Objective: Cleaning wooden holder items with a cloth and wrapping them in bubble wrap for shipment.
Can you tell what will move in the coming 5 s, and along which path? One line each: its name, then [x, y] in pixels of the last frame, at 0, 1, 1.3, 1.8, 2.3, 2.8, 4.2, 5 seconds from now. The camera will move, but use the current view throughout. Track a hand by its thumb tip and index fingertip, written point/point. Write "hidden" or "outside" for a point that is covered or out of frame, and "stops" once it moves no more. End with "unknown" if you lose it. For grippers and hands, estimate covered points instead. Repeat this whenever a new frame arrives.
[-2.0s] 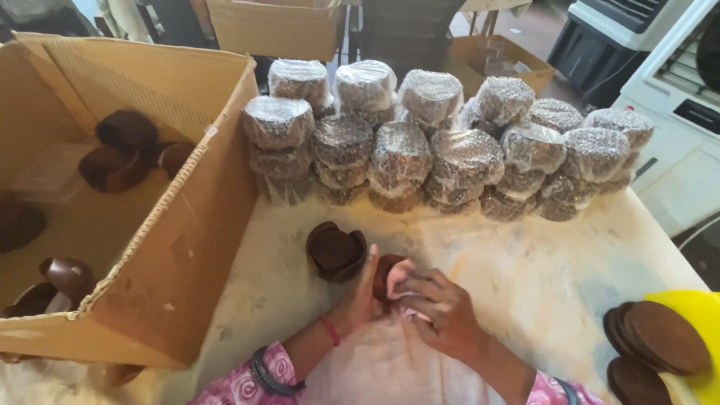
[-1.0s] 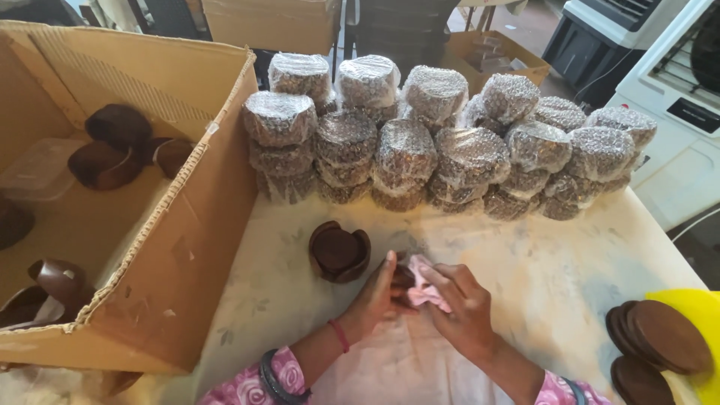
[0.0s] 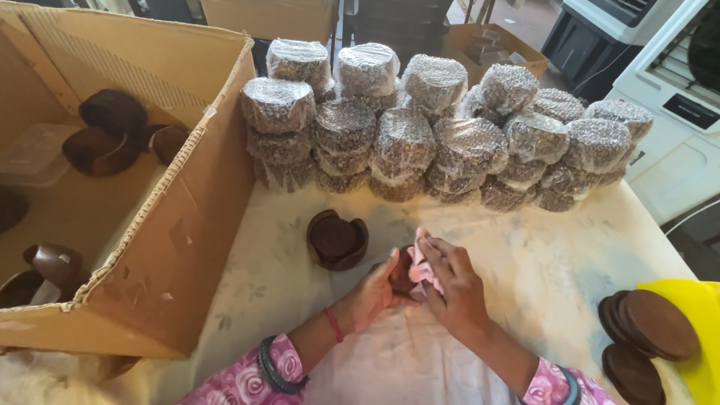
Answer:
round wooden coaster: [405, 272] [395, 269] [394, 275] [399, 271] [405, 267] [415, 263] [328, 223] [335, 234]
pink cloth: [423, 271] [415, 279] [406, 276] [404, 280] [432, 282] [437, 277] [422, 283] [425, 280]
left hand: [394, 248]/[423, 258] [379, 245]/[404, 245] [382, 245]/[419, 247] [386, 245]/[425, 260] [391, 247]/[399, 259] [406, 258]/[409, 268] [318, 206]/[314, 208] [335, 269]/[330, 195]
right hand: [429, 282]/[418, 243] [420, 291]/[416, 265] [407, 306]/[395, 267] [409, 309]/[394, 272] [426, 275]/[422, 266] [435, 264]/[431, 259] [421, 275]/[419, 265] [427, 275]/[424, 261]

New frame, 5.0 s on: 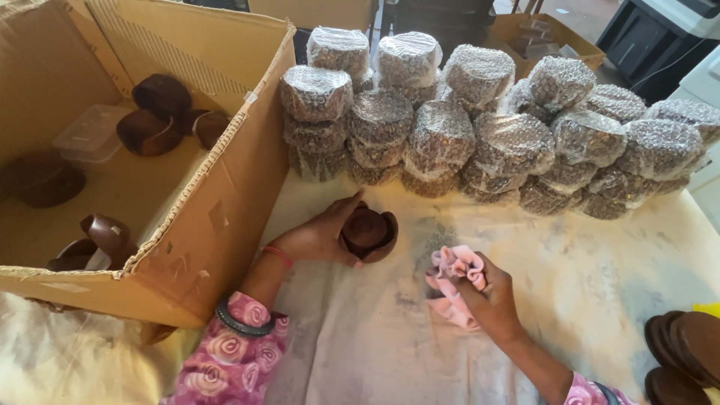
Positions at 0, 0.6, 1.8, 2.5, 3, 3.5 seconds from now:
round wooden coaster: [364, 230] [426, 265] [430, 270] stops
round wooden coaster holder: [368, 234] [431, 270] [458, 271] stops
pink cloth: [454, 283] [586, 311] [616, 322] stops
left hand: [363, 264]/[362, 190] [421, 303]/[411, 222] outside/[81, 400] outside unknown
right hand: [456, 278]/[454, 264] [558, 290]/[568, 267] [438, 275]/[446, 242] [440, 272]/[441, 250] stops

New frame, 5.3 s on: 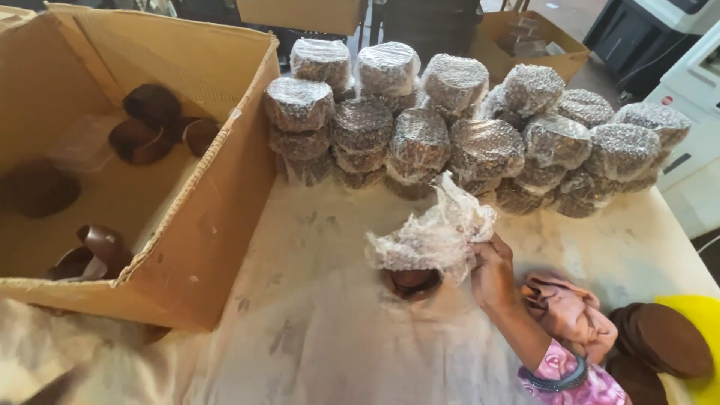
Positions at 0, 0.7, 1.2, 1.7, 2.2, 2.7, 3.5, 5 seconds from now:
bubble wrap sheet: [436, 234] [433, 242] [430, 242] [430, 237] [434, 266] [469, 251] [440, 260] [450, 256]
right hand: [475, 246]/[469, 227] [466, 259]/[471, 234] [503, 242]/[500, 236] [509, 231]/[515, 222] [452, 263]/[456, 243] [505, 234]/[496, 239] [497, 246]/[514, 213] [502, 238]/[494, 246]

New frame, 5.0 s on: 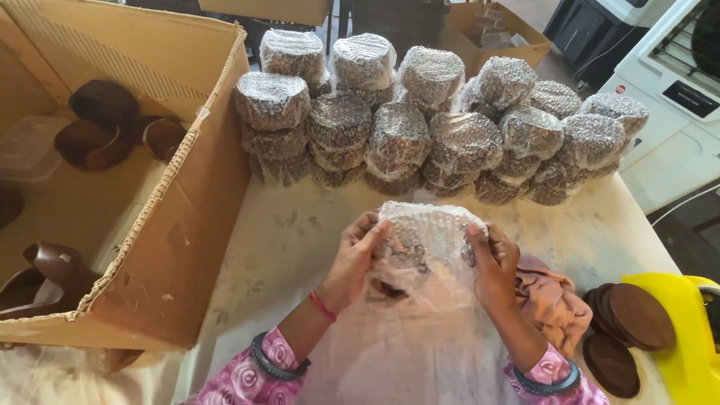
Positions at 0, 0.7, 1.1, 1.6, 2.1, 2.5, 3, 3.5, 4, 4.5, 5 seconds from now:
bubble wrap sheet: [426, 251] [411, 261] [401, 264] [395, 262] [382, 259] [402, 260] [399, 263] [404, 264] [405, 261] [394, 266] [400, 264]
left hand: [384, 223]/[388, 230] [376, 226]/[379, 231] [357, 230]/[354, 232] [351, 230]/[348, 226] [329, 216]/[316, 211] [407, 261]/[414, 237] [406, 263]/[410, 240] [413, 280]/[409, 239] [409, 285]/[405, 227] [367, 300]/[370, 231] [380, 287]/[386, 235]
right hand: [475, 229]/[467, 237] [457, 236]/[444, 235] [436, 242]/[437, 233] [426, 262]/[435, 228] [398, 300]/[414, 226] [420, 302]/[430, 217] [435, 326]/[424, 304] [467, 326]/[456, 306] [402, 291]/[416, 224] [410, 307]/[422, 229] [411, 306]/[419, 228]

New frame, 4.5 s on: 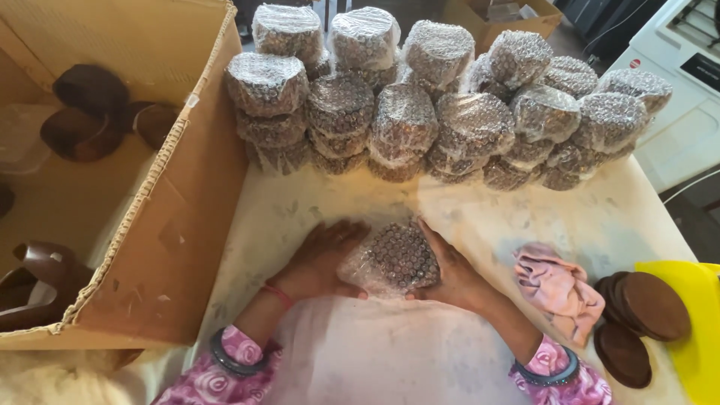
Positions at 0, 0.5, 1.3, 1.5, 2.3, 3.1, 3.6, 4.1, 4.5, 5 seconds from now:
bubble wrap sheet: [395, 258] [401, 256] [403, 256] [401, 259] [406, 256] [409, 262] [405, 263] [410, 247] [412, 252] [402, 249]
left hand: [367, 293]/[370, 222] [381, 280]/[387, 227] [385, 288]/[384, 221] [385, 293]/[383, 227] [402, 271]/[408, 203] [388, 299]/[403, 208] [389, 220]/[400, 223] [378, 205]/[368, 226] [379, 223]/[374, 186] [363, 196]/[362, 203]
right hand: [412, 299]/[424, 219] [413, 298]/[421, 218] [415, 297]/[428, 217] [414, 301]/[426, 218] [415, 300]/[423, 227] [423, 300]/[426, 230] [448, 240]/[428, 250] [465, 236]/[456, 240] [459, 239]/[471, 211] [447, 229]/[458, 203]

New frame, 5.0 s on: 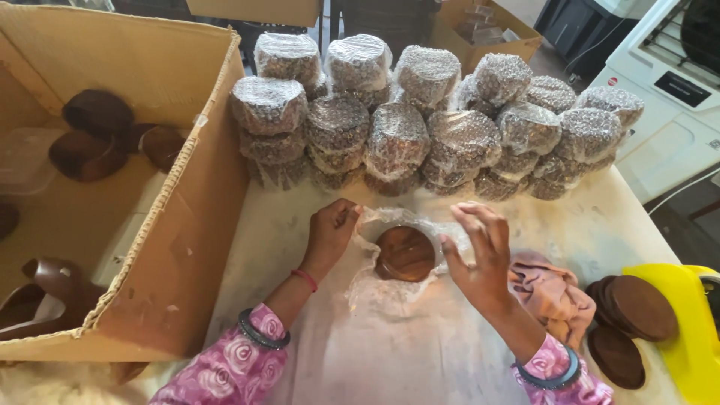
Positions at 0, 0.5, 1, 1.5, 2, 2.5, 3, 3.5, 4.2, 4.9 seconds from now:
bubble wrap sheet: [398, 259] [396, 254] [427, 251] [426, 251] [422, 249] [409, 255] [427, 252] [429, 255] [423, 256] [424, 252]
left hand: [360, 208]/[359, 216] [391, 242]/[371, 198] [413, 289]/[411, 247] [411, 287]/[411, 253] [411, 286]/[411, 252] [411, 286]/[411, 252] [412, 284]/[411, 250] [412, 283]/[410, 255] [411, 284]/[409, 257] [414, 284]/[412, 252]
right hand: [441, 237]/[449, 211] [414, 220]/[415, 212] [477, 229]/[490, 210] [505, 209]/[503, 194] [429, 216]/[425, 212] [423, 244]/[417, 236] [457, 254]/[467, 225] [497, 240]/[490, 238] [448, 238]/[448, 233] [438, 247]/[434, 218]

